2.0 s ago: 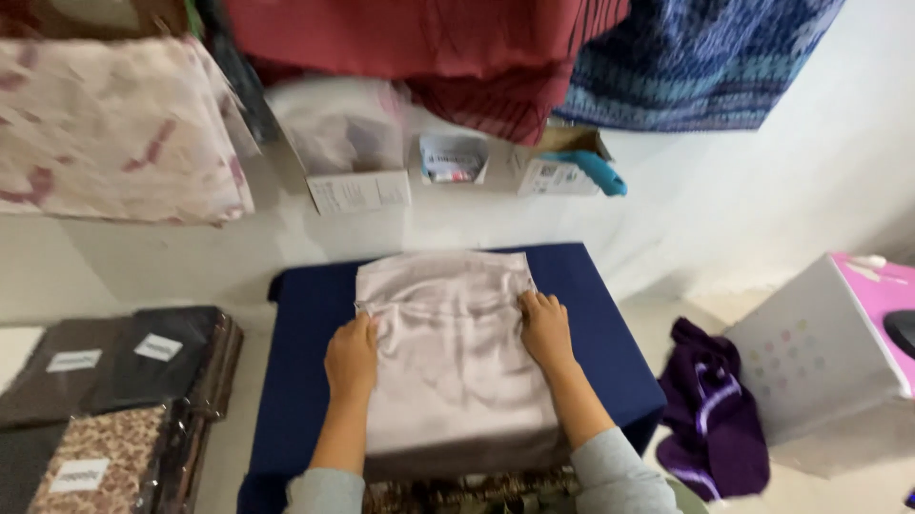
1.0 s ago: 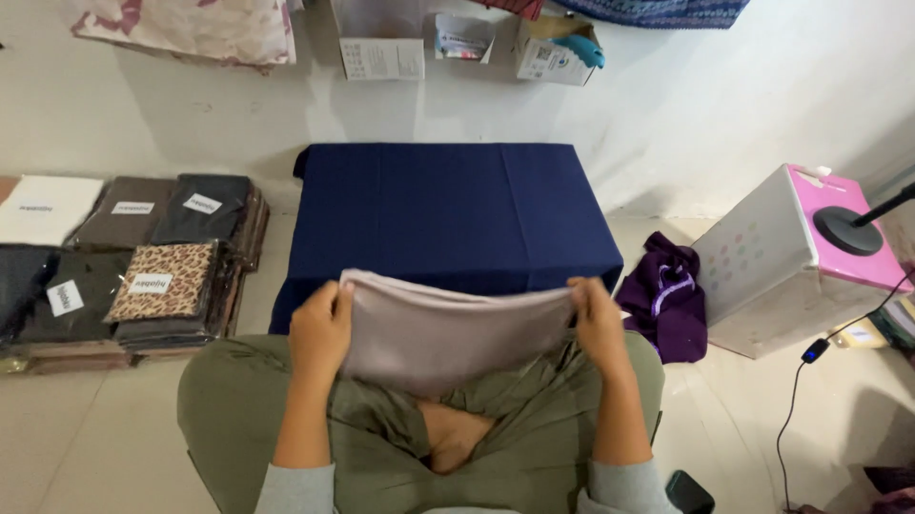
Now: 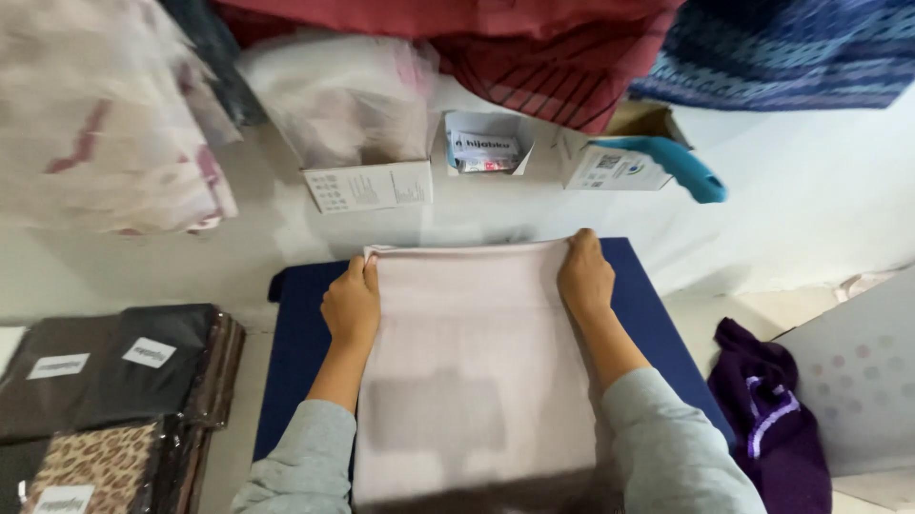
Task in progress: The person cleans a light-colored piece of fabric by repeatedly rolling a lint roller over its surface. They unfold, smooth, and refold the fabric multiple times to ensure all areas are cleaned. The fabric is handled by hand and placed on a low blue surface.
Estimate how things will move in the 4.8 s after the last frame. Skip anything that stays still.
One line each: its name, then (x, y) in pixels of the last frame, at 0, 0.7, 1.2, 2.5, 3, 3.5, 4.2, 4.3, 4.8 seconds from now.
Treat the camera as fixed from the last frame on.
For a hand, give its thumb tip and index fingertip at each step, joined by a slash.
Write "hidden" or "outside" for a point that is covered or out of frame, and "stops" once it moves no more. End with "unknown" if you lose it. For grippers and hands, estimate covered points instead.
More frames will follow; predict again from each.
pale pink satin fabric: (479, 374) (486, 402) stops
blue lint roller: (658, 153) (658, 153) (677, 132) (502, 454) (495, 280) (586, 471) (554, 285) (576, 336) (714, 228)
left hand: (372, 260)/(364, 279) (381, 313)/(366, 293) (435, 430)/(412, 386) (400, 432)/(390, 412) (397, 435)/(390, 415) (401, 432)/(391, 413) (396, 436)/(388, 413) (396, 433)/(388, 410) (392, 431)/(382, 408)
right hand: (577, 240)/(580, 243) (711, 192)/(692, 202) (691, 179)/(705, 135) outside/(525, 473) (505, 317)/(505, 286) outside/(616, 492) (568, 319)/(567, 291) (592, 382)/(592, 343) (749, 311)/(766, 260)

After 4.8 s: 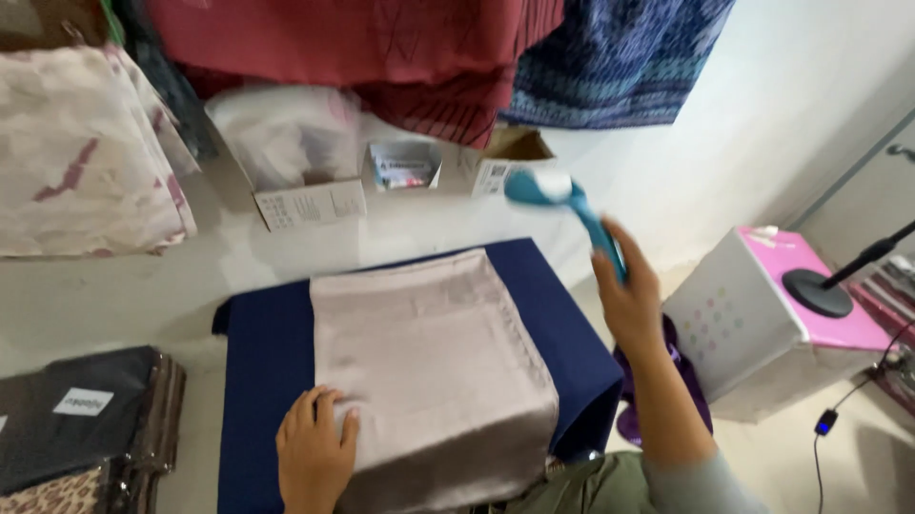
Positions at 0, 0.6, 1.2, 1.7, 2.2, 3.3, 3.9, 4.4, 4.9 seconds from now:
pale pink satin fabric: (429, 374) (429, 374) (423, 370) (428, 370) (427, 377) (437, 399) (416, 367) (424, 367) (437, 374)
blue lint roller: (569, 203) (548, 168) stops
left hand: (352, 413)/(341, 396) (354, 416)/(341, 398) (359, 414)/(346, 393) (359, 414)/(350, 390) (353, 411)/(341, 390) (308, 415)/(308, 419) (301, 283)/(301, 289) (314, 288)/(297, 288) (333, 433)/(319, 407)
right hand: (598, 254)/(604, 220) (517, 268)/(519, 255) (484, 245)/(481, 247) (548, 318)/(550, 322) (544, 420)/(555, 416) (558, 329)/(559, 335) (479, 239)/(488, 248) (502, 246)/(515, 247) outside

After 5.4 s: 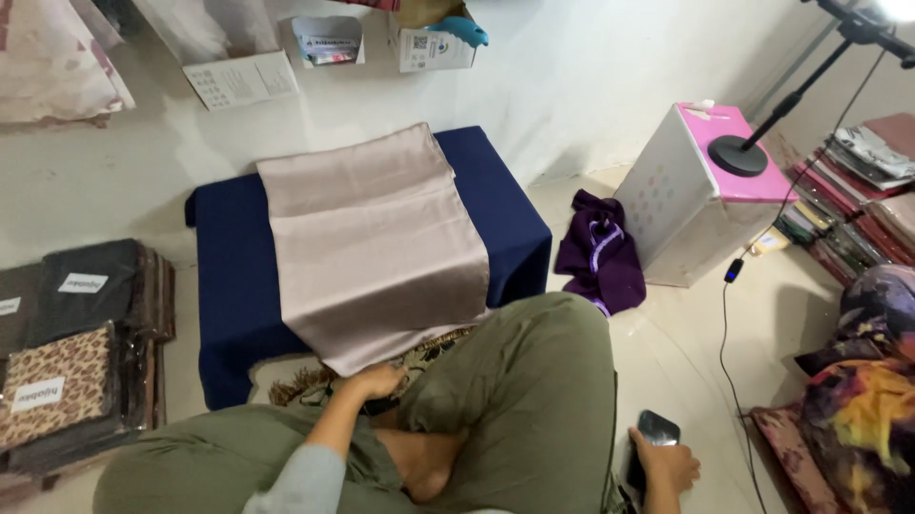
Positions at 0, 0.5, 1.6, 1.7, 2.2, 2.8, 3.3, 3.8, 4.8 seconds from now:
blue lint roller: (457, 26) hidden hidden hidden hidden (459, 12) (339, 230) (332, 214) (409, 249)
left hand: (411, 365)/(390, 392) (374, 385)/(380, 380) (365, 337)/(360, 347) (367, 340)/(359, 348) (351, 279)/(355, 269) (291, 271)/(288, 261) (310, 275)/(311, 278) (310, 273)/(298, 251) (310, 277)/(298, 256)
right hand: (630, 427)/(679, 457) (654, 397)/(697, 414) (661, 431)/(685, 438) (674, 423)/(694, 435) (593, 243)/(601, 228) (488, 28)/(486, 12) (355, 259)/(347, 230) (346, 246)/(340, 216) (424, 289)/(420, 248)

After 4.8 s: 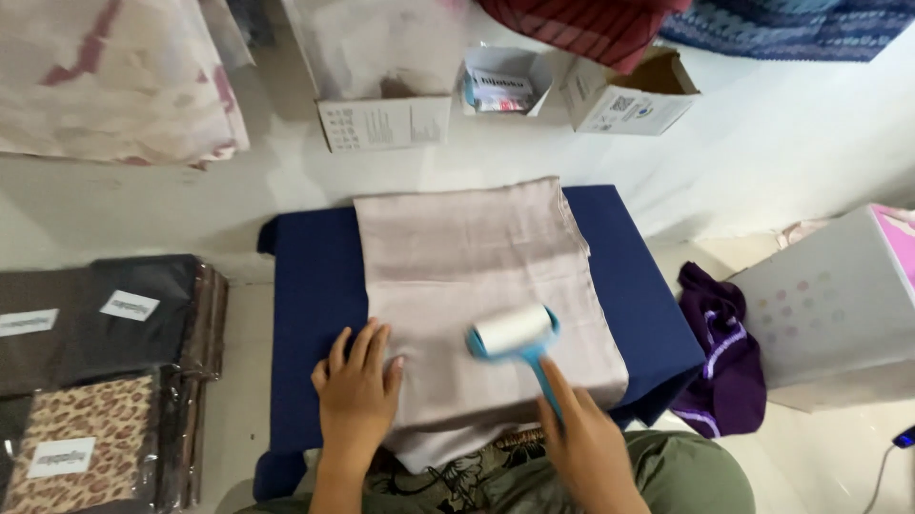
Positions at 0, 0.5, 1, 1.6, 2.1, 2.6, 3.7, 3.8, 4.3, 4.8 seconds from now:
pale pink satin fabric: (483, 314) (483, 314) (483, 314) (483, 314) (483, 314) (483, 314) (496, 345) (494, 336) (464, 304) (488, 300)
blue lint roller: (523, 347) (525, 220) (608, 375) (547, 188) (699, 79) (682, 95) (682, 95) (682, 95) (682, 95) (685, 86)
left hand: (399, 362)/(385, 328) (396, 362)/(383, 329) (398, 362)/(384, 326) (394, 353)/(382, 319) (392, 347)/(378, 316) (350, 398)/(364, 379) (361, 387)/(364, 395) (357, 318)/(357, 327) (356, 224)/(348, 211) (391, 324)/(372, 288)
right hand: (539, 409)/(545, 357) (537, 256)/(538, 225) (624, 434)/(633, 385) (560, 205)/(563, 183) (721, 132)/(726, 94) (643, 345)/(645, 373) (637, 338)/(635, 336) (647, 277)/(643, 283) (561, 199)/(564, 203) (743, 86)/(709, 95)

